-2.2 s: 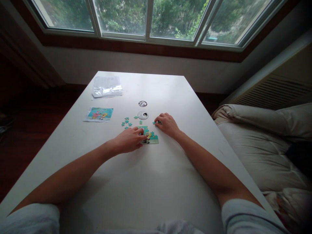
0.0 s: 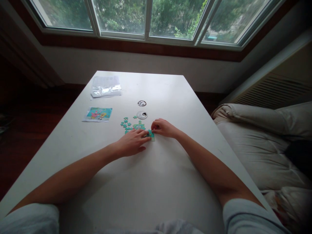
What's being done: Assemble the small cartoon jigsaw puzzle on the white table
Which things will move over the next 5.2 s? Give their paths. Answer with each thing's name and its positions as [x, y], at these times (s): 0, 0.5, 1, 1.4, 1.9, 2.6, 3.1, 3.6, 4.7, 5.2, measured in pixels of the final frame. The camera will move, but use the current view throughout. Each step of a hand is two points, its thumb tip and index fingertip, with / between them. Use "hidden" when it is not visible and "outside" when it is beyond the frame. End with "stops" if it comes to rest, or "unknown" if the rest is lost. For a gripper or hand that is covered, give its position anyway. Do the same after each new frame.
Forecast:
small teal jigsaw piece: hidden hidden hidden hidden hidden hidden [158, 121] [159, 121] [158, 121] [153, 127]
left hand: [144, 148]/[151, 140] [145, 149]/[152, 141] [145, 149]/[152, 141] [144, 149]/[152, 141] [146, 151]/[154, 143] [150, 152]/[156, 142] stops
right hand: [153, 131]/[153, 131] [153, 131]/[152, 131] [158, 123]/[156, 123] [160, 126]/[158, 124] [156, 125]/[153, 125] [156, 125]/[156, 123] [161, 120]/[156, 120] [159, 122]/[159, 120] [157, 119]/[159, 119] [152, 124]/[154, 124]

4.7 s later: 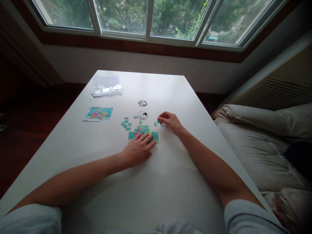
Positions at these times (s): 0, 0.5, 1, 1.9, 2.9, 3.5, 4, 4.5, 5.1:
small teal jigsaw piece: [158, 121] [154, 127] [151, 128] [151, 128] hidden hidden hidden hidden hidden
right hand: [158, 119]/[159, 119] [153, 124]/[155, 124] [150, 128]/[151, 128] [150, 128]/[151, 128] [161, 123]/[155, 121] [158, 122]/[155, 121] [157, 123]/[156, 123] [156, 128]/[153, 123] [156, 126]/[155, 126]

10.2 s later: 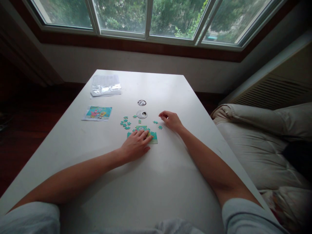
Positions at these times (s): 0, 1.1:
small teal jigsaw piece: [160, 127] [150, 127]
right hand: [162, 117]/[159, 117] [152, 125]/[151, 125]

